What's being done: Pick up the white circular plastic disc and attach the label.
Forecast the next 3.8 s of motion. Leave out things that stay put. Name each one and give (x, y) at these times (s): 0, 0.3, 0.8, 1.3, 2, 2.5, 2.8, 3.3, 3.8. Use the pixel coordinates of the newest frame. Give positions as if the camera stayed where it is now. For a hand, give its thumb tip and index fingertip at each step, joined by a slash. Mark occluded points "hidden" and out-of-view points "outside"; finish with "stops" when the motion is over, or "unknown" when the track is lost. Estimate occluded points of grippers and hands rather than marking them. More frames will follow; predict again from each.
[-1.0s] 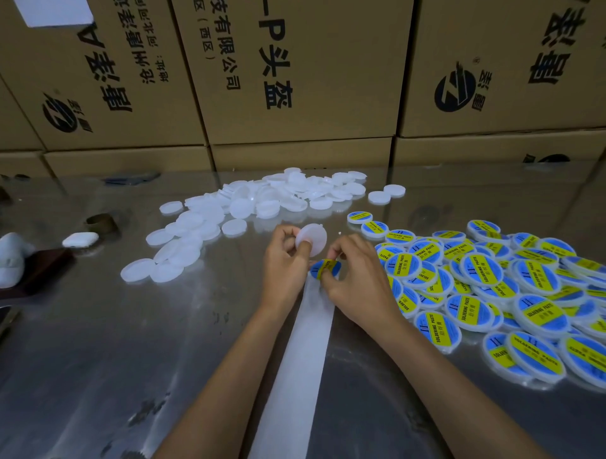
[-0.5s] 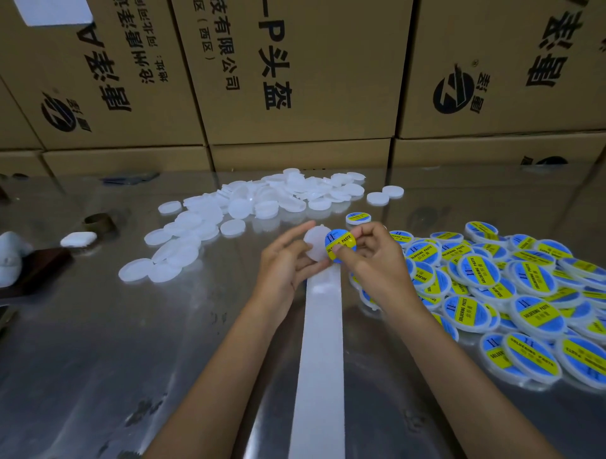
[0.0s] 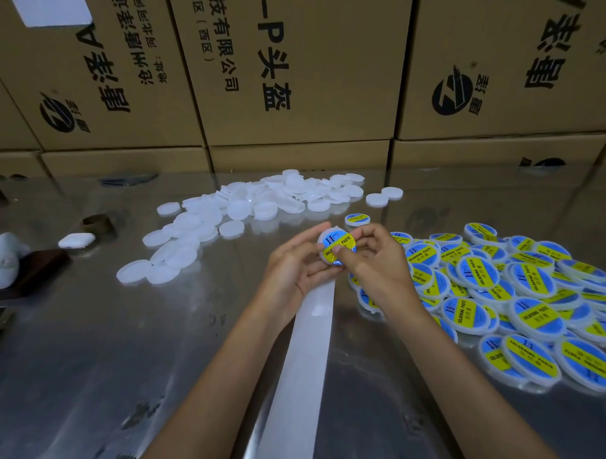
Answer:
white circular plastic disc: (333, 245) (336, 246) (338, 252) (335, 256) (340, 252) (319, 260) (338, 254) (316, 256) (338, 249)
round blue and yellow label: (338, 247) (340, 247) (340, 252) (336, 256) (340, 252) (319, 260) (338, 254) (316, 256) (338, 249)
left hand: (323, 250)/(332, 228) (327, 251)/(334, 228) (323, 251)/(336, 235) (338, 255)/(334, 234) (343, 260)/(343, 231) (315, 236)/(313, 248) (331, 255)/(337, 238) (317, 238)/(310, 240) (313, 238)/(318, 232)
right hand: (334, 247)/(349, 238) (334, 248)/(351, 238) (326, 249)/(357, 253) (357, 233)/(359, 256) (355, 238)/(351, 246) (307, 266)/(313, 248) (350, 241)/(341, 235) (305, 267)/(314, 235) (327, 258)/(344, 233)

